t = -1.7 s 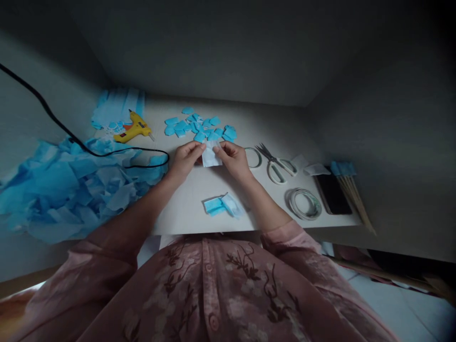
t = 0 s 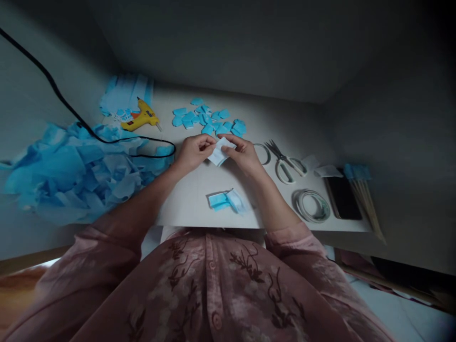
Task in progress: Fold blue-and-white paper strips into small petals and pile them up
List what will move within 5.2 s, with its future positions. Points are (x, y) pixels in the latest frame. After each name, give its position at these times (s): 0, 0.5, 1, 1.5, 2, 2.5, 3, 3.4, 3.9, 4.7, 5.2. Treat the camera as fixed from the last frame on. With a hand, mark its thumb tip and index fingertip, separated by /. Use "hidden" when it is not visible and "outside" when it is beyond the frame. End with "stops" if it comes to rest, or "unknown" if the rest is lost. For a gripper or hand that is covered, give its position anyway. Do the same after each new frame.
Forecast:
blue-and-white paper piece: (221, 152) (221, 145) (217, 141) (217, 144) (220, 138) (216, 139) (220, 145) (222, 147) (225, 141) (219, 148) (216, 151)
left hand: (215, 147)/(214, 147) (220, 148)/(217, 155) (215, 143)/(214, 149) (220, 142)/(217, 152) (216, 143)/(212, 147) (218, 143)/(216, 151) (222, 150)/(218, 158) (223, 153)/(220, 160) (217, 142)/(216, 150) (221, 141)/(213, 150) (214, 140)/(209, 145)
right hand: (219, 147)/(216, 136) (223, 140)/(222, 131) (229, 148)/(225, 138) (225, 145)/(228, 147) (223, 145)/(225, 123) (227, 139)/(220, 129) (222, 144)/(222, 137) (226, 139)/(228, 144) (231, 137)/(230, 137) (223, 140)/(223, 145) (219, 143)/(219, 151)

